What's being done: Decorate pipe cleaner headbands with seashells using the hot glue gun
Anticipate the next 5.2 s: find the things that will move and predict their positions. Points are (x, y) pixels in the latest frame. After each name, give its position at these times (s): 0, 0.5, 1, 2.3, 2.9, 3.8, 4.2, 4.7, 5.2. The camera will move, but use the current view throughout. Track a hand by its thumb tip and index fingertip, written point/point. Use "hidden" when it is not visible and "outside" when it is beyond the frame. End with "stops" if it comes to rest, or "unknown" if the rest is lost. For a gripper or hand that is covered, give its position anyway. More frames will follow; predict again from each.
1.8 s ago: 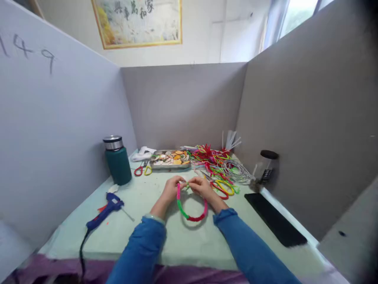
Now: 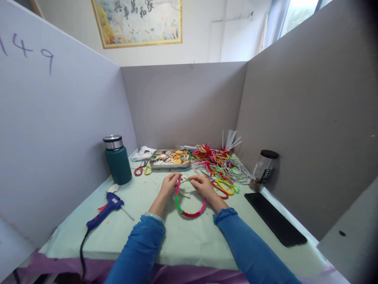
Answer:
left hand: (181, 176)/(182, 176) (184, 185)/(186, 185) (187, 184)/(183, 181) (186, 186)/(181, 186) (186, 183)/(184, 182) stops
right hand: (191, 182)/(187, 180) (190, 182)/(187, 180) (190, 183)/(187, 181) (188, 187)/(187, 188) (188, 185)/(188, 186) stops

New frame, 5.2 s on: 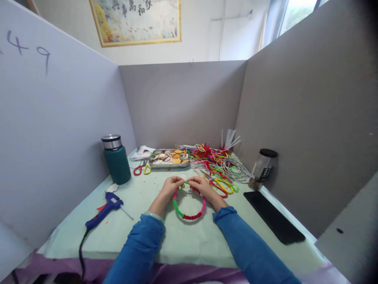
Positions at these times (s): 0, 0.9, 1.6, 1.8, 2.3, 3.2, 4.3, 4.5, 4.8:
light green pipe cleaner: (185, 183) (184, 187) (186, 186) (185, 187) (185, 191) (183, 179) (186, 176) (185, 177) (186, 181)

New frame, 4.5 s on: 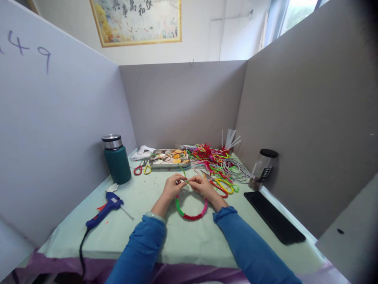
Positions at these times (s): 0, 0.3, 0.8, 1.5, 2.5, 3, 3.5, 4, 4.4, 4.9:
light green pipe cleaner: (185, 177) (187, 181) (187, 183) (187, 183) (184, 185) (185, 188) (186, 187) (182, 186) (181, 178) (180, 180)
left hand: (186, 183)/(187, 180) (187, 183)/(186, 182) (189, 183)/(185, 184) (188, 183)/(187, 187) (186, 188)/(187, 187) (187, 188)/(188, 188) (185, 185)/(184, 184) stops

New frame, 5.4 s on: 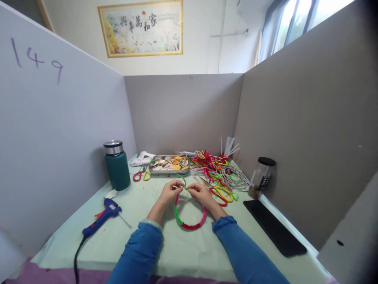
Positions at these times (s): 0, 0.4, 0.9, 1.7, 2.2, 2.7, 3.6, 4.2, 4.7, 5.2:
light green pipe cleaner: (185, 184) (184, 185) (186, 189) (186, 191) (186, 191) (185, 192) (184, 192) (183, 192) (182, 190) (181, 185)
left hand: (183, 188)/(184, 187) (183, 190)/(186, 187) (186, 190)/(185, 189) (186, 192)/(184, 195) (187, 192)/(185, 195) (186, 194)/(184, 196) (182, 199)/(187, 194) (189, 194)/(187, 193) (186, 190)/(184, 189) (187, 190)/(183, 193)

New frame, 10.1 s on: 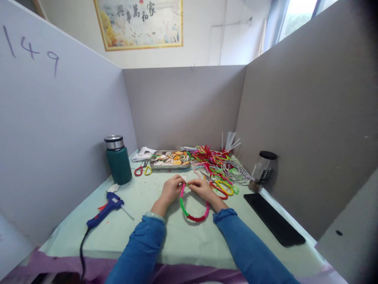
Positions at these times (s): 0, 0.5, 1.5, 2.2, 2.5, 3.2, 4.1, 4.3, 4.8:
pink, green and red wrapped headband: (194, 219) (198, 221) (189, 212) (192, 211) (192, 214) (194, 218) stops
left hand: (182, 185)/(187, 185) (186, 185)/(184, 182) (182, 180)/(179, 182) (178, 180)/(177, 179) (178, 180)/(179, 180) (183, 182)/(184, 181) (184, 184)/(187, 181) (185, 183)/(186, 183) (186, 184)/(185, 187)
right hand: (190, 187)/(186, 186) (189, 189)/(186, 188) (193, 178)/(190, 180) (193, 179)/(191, 181) (192, 181)/(190, 180) (190, 185)/(189, 185) stops

